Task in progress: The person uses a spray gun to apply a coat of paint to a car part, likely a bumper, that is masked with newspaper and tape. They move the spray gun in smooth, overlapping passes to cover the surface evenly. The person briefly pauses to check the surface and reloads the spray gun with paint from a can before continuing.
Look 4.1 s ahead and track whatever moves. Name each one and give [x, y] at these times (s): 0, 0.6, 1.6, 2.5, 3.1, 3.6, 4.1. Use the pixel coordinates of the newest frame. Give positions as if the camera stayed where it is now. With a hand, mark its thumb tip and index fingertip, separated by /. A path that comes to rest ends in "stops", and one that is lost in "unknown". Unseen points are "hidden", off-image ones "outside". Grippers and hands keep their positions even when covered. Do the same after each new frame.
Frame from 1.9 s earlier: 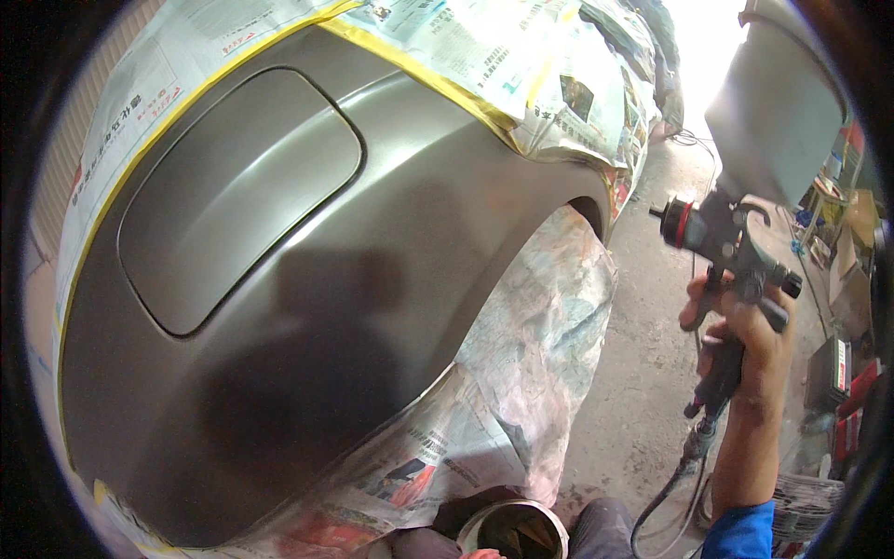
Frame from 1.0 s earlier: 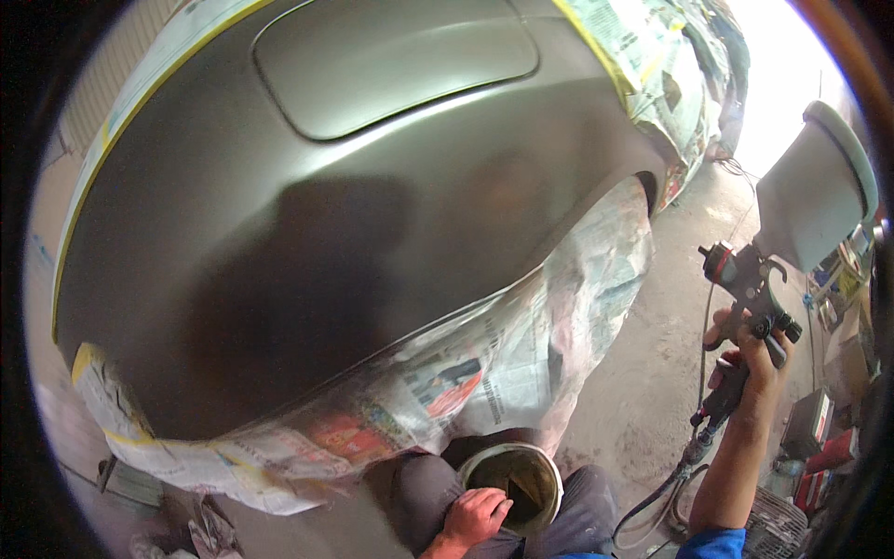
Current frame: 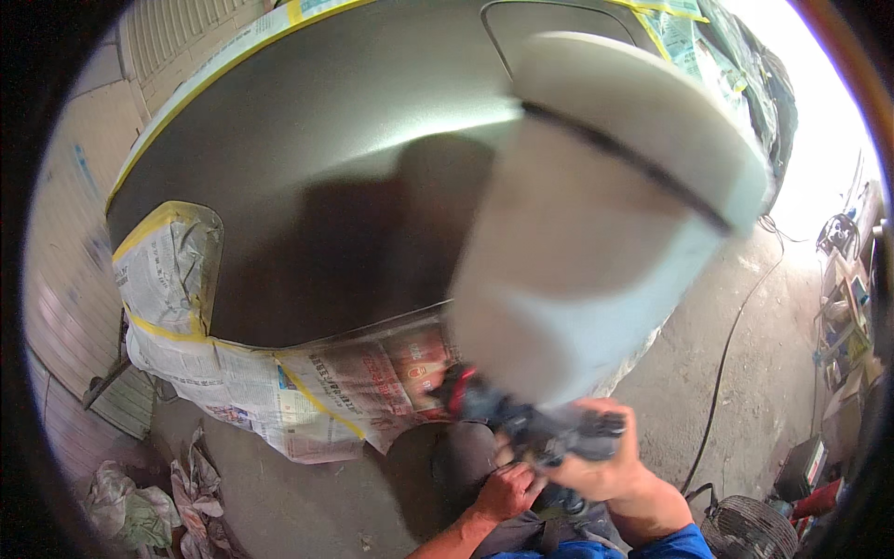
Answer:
paint spray gun with white cup: [538, 391] [561, 372] [763, 322] [719, 437] [570, 523] [549, 511] outside
round white spray cup lid: [650, 119] [706, 51] [847, 174] hidden [817, 364] [744, 404] outside
left hand: [544, 482]/[538, 474] [549, 482]/[542, 478] [485, 530]/[479, 529] outside outside stops
right hand: [550, 455]/[558, 401] [555, 452]/[558, 400] [725, 397]/[716, 383] [597, 523]/[590, 497] [536, 556]/[557, 528] [517, 546]/[534, 515] outside/[436, 550]

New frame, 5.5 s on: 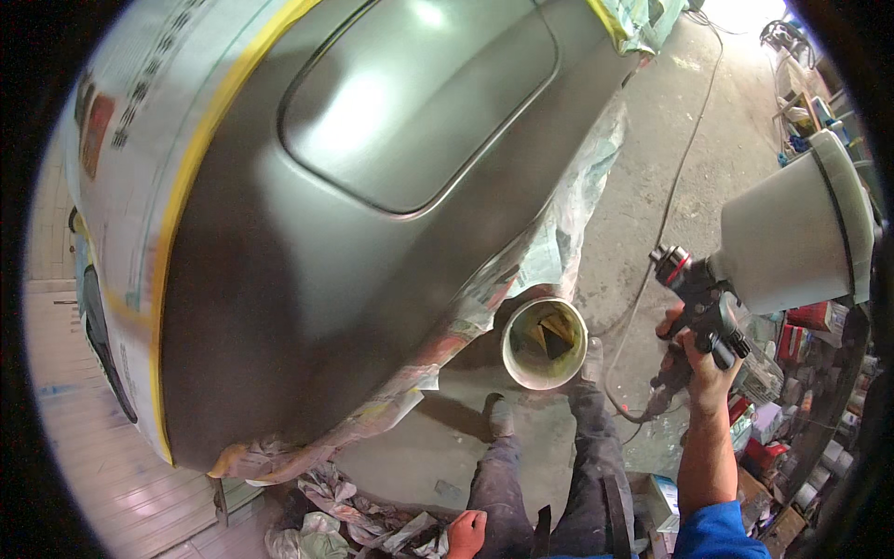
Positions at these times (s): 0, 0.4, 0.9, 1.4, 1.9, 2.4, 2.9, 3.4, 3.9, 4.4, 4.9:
paint spray gun with white cup: [719, 286] [740, 235] [756, 175] [764, 158] [752, 199] [675, 297] [675, 358] [710, 273] [692, 195] [766, 208] [686, 289]
round white spray cup lid: [847, 212] [809, 143] [815, 104] [815, 97] [814, 84] [735, 182] [736, 254] [745, 155] [702, 83] [817, 165] [726, 211]
left hand: [482, 513]/[480, 513] [516, 515]/[513, 518] [533, 511]/[529, 515] [539, 510]/[534, 515] [536, 515]/[532, 518] [508, 518]/[506, 516] [435, 528]/[427, 529] [531, 523]/[526, 513] [501, 503]/[494, 504] [529, 505]/[524, 506] [518, 526]/[514, 528]
right hand: [679, 343]/[673, 329] [719, 282]/[709, 266] [743, 222]/[734, 210] [755, 190]/[743, 182] [750, 235]/[727, 215] [678, 340]/[670, 319] [652, 420]/[667, 373] [703, 345]/[706, 292] [705, 250]/[698, 202] [755, 231]/[743, 225] [692, 318]/[678, 298]

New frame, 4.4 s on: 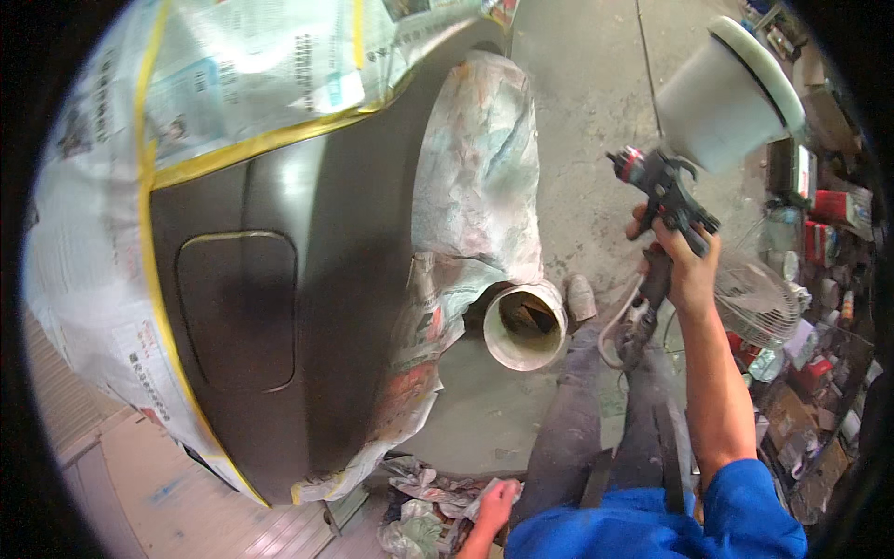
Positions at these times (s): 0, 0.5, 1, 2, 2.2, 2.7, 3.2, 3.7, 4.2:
paint spray gun with white cup: [677, 175] [581, 297] [525, 308] hidden hidden hidden hidden hidden hidden
round white spray cup lid: [758, 73] [635, 178] [522, 201] hidden hidden hidden hidden hidden hidden
left hand: [513, 485]/[516, 483] [524, 497]/[525, 497] [529, 489]/[526, 488] [543, 212]/[531, 210] outside unknown
right hand: [656, 222]/[643, 211] [583, 342]/[569, 320] [554, 351]/[527, 307] unknown

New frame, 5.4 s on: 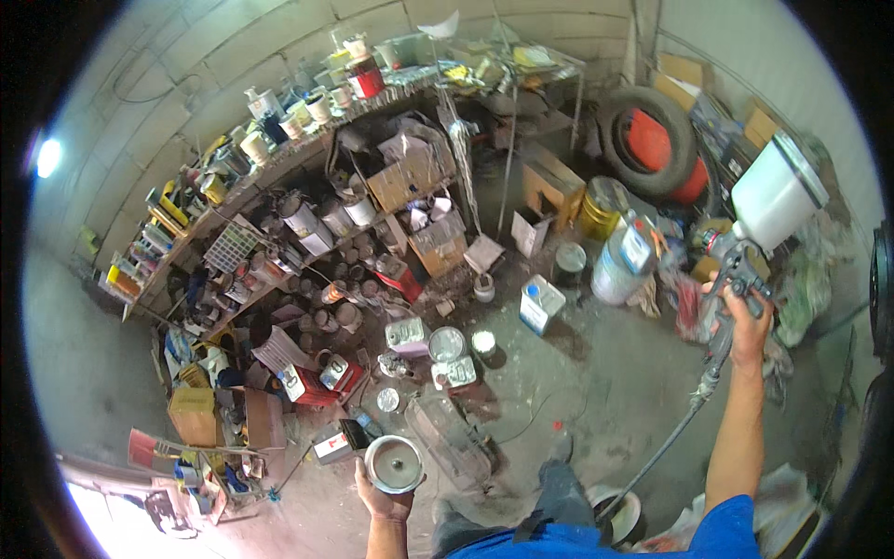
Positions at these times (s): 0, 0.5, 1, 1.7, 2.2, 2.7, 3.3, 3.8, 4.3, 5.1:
paint spray gun with white cup: [747, 240] outside [515, 71] [453, 87] [454, 100] [449, 80] stops
round white spray cup lid: [394, 464] [428, 422] [397, 226] [402, 88] [406, 72] stops
flat metal stirring stick: hidden hidden [407, 35] [407, 35] [407, 35] [404, 35] [406, 26] outside [372, 81] [339, 148]
mixing cup of dark paint: hidden [404, 53] [404, 53] [404, 53] [404, 53] [403, 52] [404, 55] [393, 27] [381, 123] [359, 190]
left hand: [352, 460]/[381, 441] [385, 427]/[410, 403] [368, 239]/[379, 233] [390, 93]/[392, 98] [394, 79]/[390, 82] [411, 62]/[394, 65] [418, 59]/[393, 61] [409, 35]/[388, 33] [411, 139]/[369, 123] [389, 203]/[348, 190]
right hand: [728, 287]/[720, 273] [699, 18]/[697, 21] [530, 113]/[534, 117] [465, 127]/[466, 118] [465, 138]/[467, 125] [436, 38]/[436, 45] [434, 33]/[432, 36] outside [397, 97]/[388, 92] [357, 165]/[362, 163]

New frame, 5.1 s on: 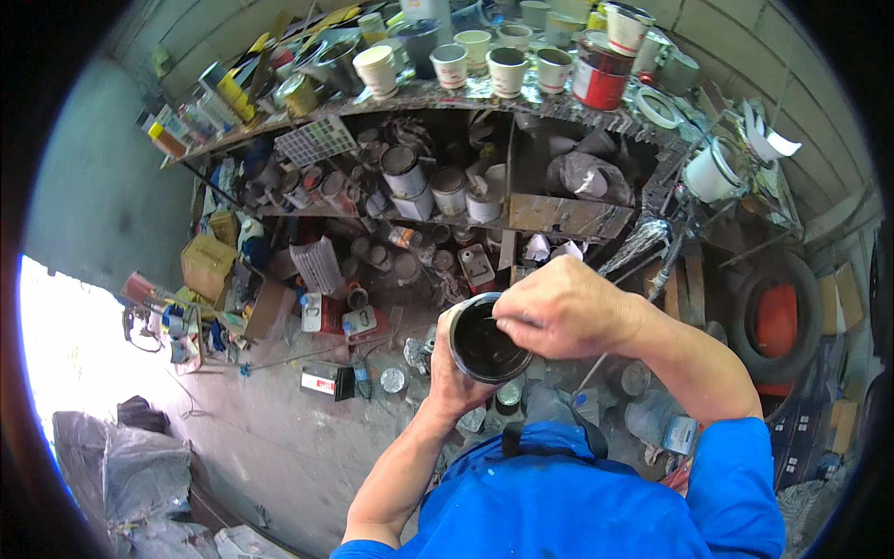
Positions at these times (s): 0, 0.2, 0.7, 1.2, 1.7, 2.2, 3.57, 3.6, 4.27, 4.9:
flat metal stirring stick: [500, 321] [601, 289] hidden hidden [837, 117] [836, 117] [756, 71] [750, 70] [701, 57] [722, 50]
mixing cup of dark paint: [489, 340] [532, 316] [847, 158] [803, 117] [793, 113] [793, 110] [721, 81] [716, 79] [673, 69] [674, 69]
left hand: [516, 363]/[475, 308] [558, 348]/[531, 281] [737, 172]/[751, 145] [734, 156]/[747, 153] [728, 156]/[747, 152] [724, 158]/[750, 150] [664, 245]/[684, 218] [641, 259]/[657, 232] [512, 379]/[506, 371] [513, 387]/[506, 379]
right hand: [510, 335]/[520, 327] [574, 292]/[563, 268] unknown

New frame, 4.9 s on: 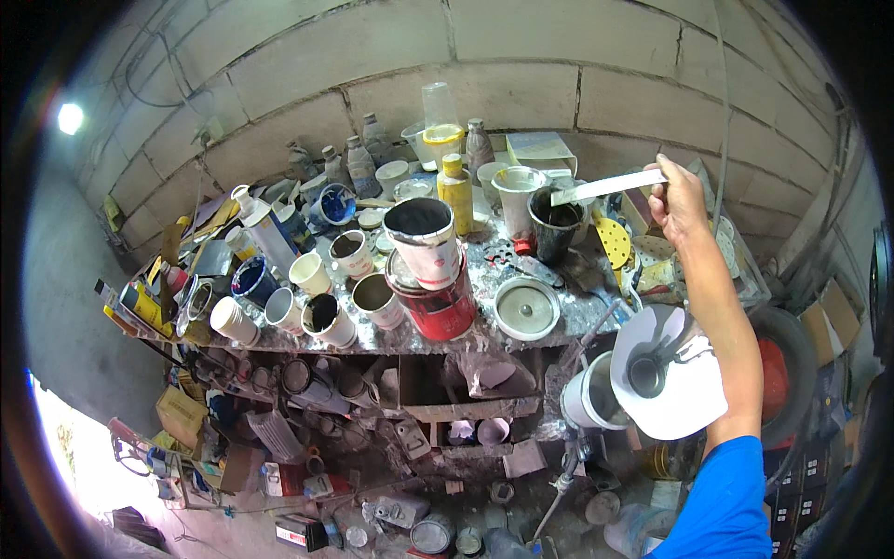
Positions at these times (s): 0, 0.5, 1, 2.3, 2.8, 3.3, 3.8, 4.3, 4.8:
flat metal stirring stick: [609, 186] [724, 308] [701, 324] [712, 443] outside outside outside outside [437, 477]
small red can cap: hidden hidden hidden hidden outside outside outside outside [442, 508]
left hand: outside outside [555, 474]/[568, 402] [559, 490]/[551, 386] outside outside outside outside outside/[368, 549]
right hand: [661, 154]/[651, 168] [780, 297]/[766, 305] [763, 325]/[747, 329] [717, 474]/[715, 462] outside outside outside outside [437, 521]/[434, 507]

